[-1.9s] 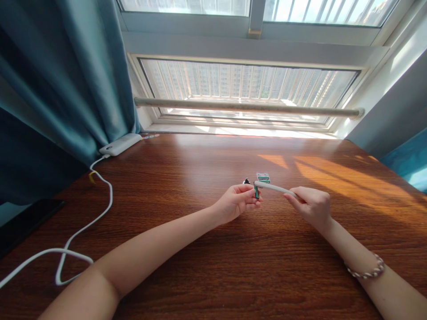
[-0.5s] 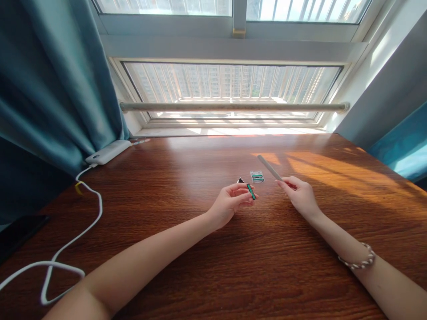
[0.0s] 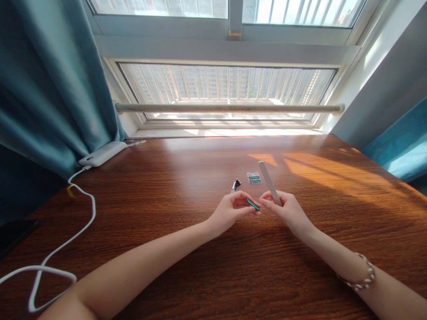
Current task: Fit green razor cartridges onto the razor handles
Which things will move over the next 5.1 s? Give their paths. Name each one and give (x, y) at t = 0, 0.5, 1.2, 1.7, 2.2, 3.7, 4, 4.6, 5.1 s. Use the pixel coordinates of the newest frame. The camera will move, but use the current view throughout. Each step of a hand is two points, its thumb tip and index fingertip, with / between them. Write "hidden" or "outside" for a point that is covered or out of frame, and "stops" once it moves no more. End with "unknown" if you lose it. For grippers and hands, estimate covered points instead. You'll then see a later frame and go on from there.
white toothbrush: (270, 185) (265, 195) (275, 195) (268, 194) stops
green razor cartridge: (254, 205) (254, 204) (251, 196) (244, 190) (256, 173) (257, 170) (245, 189) (245, 200) (244, 198)
green razor cartridge: (254, 178) (254, 178) (254, 178) (254, 178) (254, 178) (238, 190) (236, 192) (239, 199) (239, 198)
green razor cartridge: (255, 181) (255, 181) (255, 181) (255, 181) (255, 181) (239, 193) (237, 197) (240, 206) (240, 204)
clear plastic cartridge tray: (254, 178) (254, 178) (254, 178) (254, 178) (254, 178) (238, 189) (236, 192) (240, 201) (240, 199)
left hand: (257, 209)/(255, 204) (255, 205)/(256, 202) (249, 198)/(254, 194) (245, 194)/(251, 191) (246, 192)/(249, 187) (240, 197)/(238, 181) (238, 201)/(237, 183) (243, 211)/(244, 191) (244, 209)/(242, 190)
right hand: (263, 200)/(262, 203) (273, 200)/(267, 198) (267, 198)/(261, 189) (245, 197)/(240, 190) (255, 175)/(253, 173) (262, 175)/(256, 169) (252, 188)/(250, 185) (250, 211)/(240, 196) (247, 204)/(243, 204)

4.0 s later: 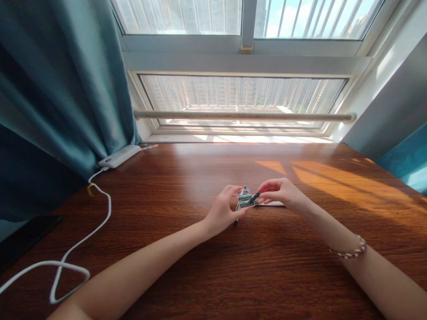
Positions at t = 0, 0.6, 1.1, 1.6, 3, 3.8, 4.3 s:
green razor cartridge: (254, 197) (254, 209) (254, 206) (254, 192) (248, 196) (250, 200) (251, 203)
green razor cartridge: (245, 199) (248, 207) (248, 206) (251, 209) (250, 202) (250, 207) (252, 209)
green razor cartridge: (246, 204) (249, 214) (250, 212) (253, 215) (252, 209) (253, 214) (255, 218)
clear plastic cartridge tray: (245, 200) (249, 209) (249, 207) (252, 209) (251, 204) (252, 208) (254, 211)
left hand: (247, 208)/(246, 191) (252, 219)/(253, 199) (252, 218)/(251, 198) (254, 223)/(254, 201) (252, 218)/(245, 188) (254, 223)/(247, 190) (255, 225)/(251, 194)
right hand: (261, 197)/(258, 193) (260, 220)/(249, 204) (256, 212)/(252, 213) (257, 197)/(251, 188) (256, 196)/(250, 195) (256, 202)/(251, 200) (258, 204)/(255, 204)

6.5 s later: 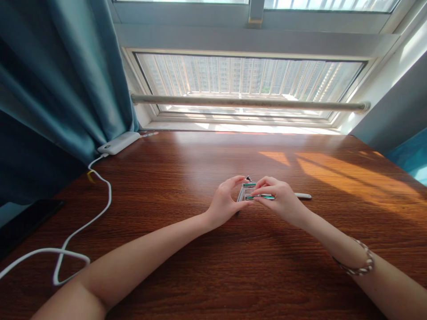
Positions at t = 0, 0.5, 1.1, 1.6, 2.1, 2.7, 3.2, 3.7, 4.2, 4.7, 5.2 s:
green razor cartridge: (250, 185) (252, 189) (253, 190) (252, 188) (268, 174) (273, 173) stops
green razor cartridge: (269, 197) (269, 197) (269, 197) (269, 197) (269, 197) (269, 201) (271, 205) (268, 204) (270, 214) (259, 200) (254, 196)
green razor cartridge: (252, 197) (255, 194) (255, 196) (253, 193) (269, 178) (273, 177) stops
clear plastic cartridge tray: (250, 191) (254, 197) (256, 198) (253, 194) (269, 179) (273, 178) stops
left hand: (253, 204)/(247, 179) (256, 210)/(249, 182) (257, 213)/(252, 183) (254, 208)/(248, 181) (248, 203)/(246, 181) (248, 203)/(248, 187) (251, 207)/(255, 194) (255, 212)/(261, 201) (264, 217)/(274, 209) (255, 206)/(260, 194) (250, 198)/(257, 190)
right hand: (256, 197)/(250, 197) (260, 191)/(257, 195) (258, 193)/(256, 196) (258, 206)/(248, 183) (270, 185)/(268, 166) (268, 196)/(268, 194) (269, 204)/(269, 205) (267, 204)/(266, 203) (272, 219)/(269, 208) (277, 199)/(278, 195) (285, 189)/(284, 191)

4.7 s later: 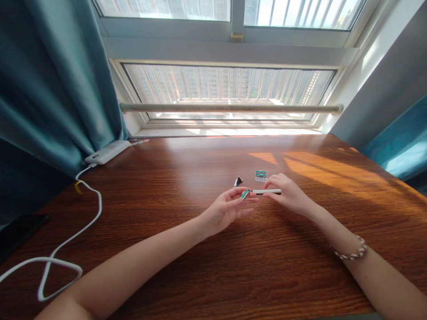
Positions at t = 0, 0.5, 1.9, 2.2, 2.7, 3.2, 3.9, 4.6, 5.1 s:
white toothbrush: (272, 191) (269, 183) (268, 203) (262, 195) (261, 198) (261, 198) (263, 195) (261, 201) (262, 196)
green razor cartridge: (246, 194) (241, 191) (241, 188) (241, 189) (241, 189) (241, 189) (241, 189) stops
left hand: (244, 201)/(249, 191) (240, 195)/(245, 187) (239, 195)/(246, 184) (241, 197)/(245, 184) (239, 196)/(243, 184) (240, 196)/(244, 185) (240, 196)/(244, 185) (239, 195)/(245, 184) (236, 192)/(242, 183)
right hand: (265, 195)/(266, 191) (271, 185)/(271, 188) (261, 209)/(262, 206) (267, 202)/(256, 195) (265, 203)/(257, 200) (266, 202)/(257, 197) (266, 202)/(259, 201) (264, 205)/(262, 207) (266, 203)/(264, 208)

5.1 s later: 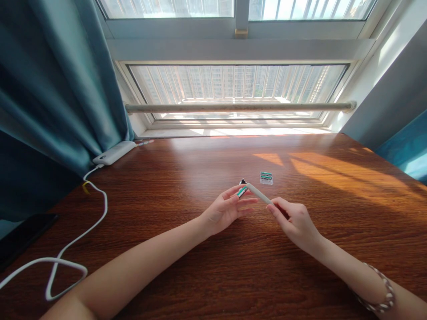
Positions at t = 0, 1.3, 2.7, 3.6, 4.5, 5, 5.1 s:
left hand: (239, 197)/(246, 186) (247, 207)/(246, 191) (245, 205)/(240, 179) (246, 206)/(238, 179) (247, 207)/(246, 191) (243, 201)/(246, 190) (242, 200)/(246, 190)

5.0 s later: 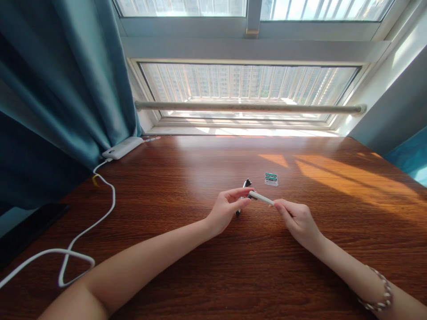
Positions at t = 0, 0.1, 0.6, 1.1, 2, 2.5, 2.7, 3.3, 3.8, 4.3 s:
white toothbrush: (272, 203) (274, 200) (271, 208) (275, 199) (273, 201) (276, 198) (280, 208) (283, 210) (281, 221) (291, 206)
green razor cartridge: (252, 196) (251, 194) (250, 195) (249, 193) (250, 199) (253, 201) (259, 210) (265, 221) (265, 225) (253, 203)
left hand: (250, 201)/(253, 190) (249, 199)/(252, 190) (250, 201)/(251, 190) (250, 202)/(252, 189) (254, 210)/(249, 184) (256, 215)/(252, 187) (262, 227)/(260, 195) (266, 236)/(268, 210) (267, 234)/(271, 227) (255, 209)/(258, 205)
right hand: (277, 206)/(272, 212) (279, 205)/(273, 209) (276, 211)/(269, 213) (280, 205)/(273, 208) (278, 206)/(272, 208) (279, 203)/(271, 205) (274, 209)/(264, 212) (268, 220)/(265, 218) (265, 231)/(264, 224) (287, 209)/(281, 197)

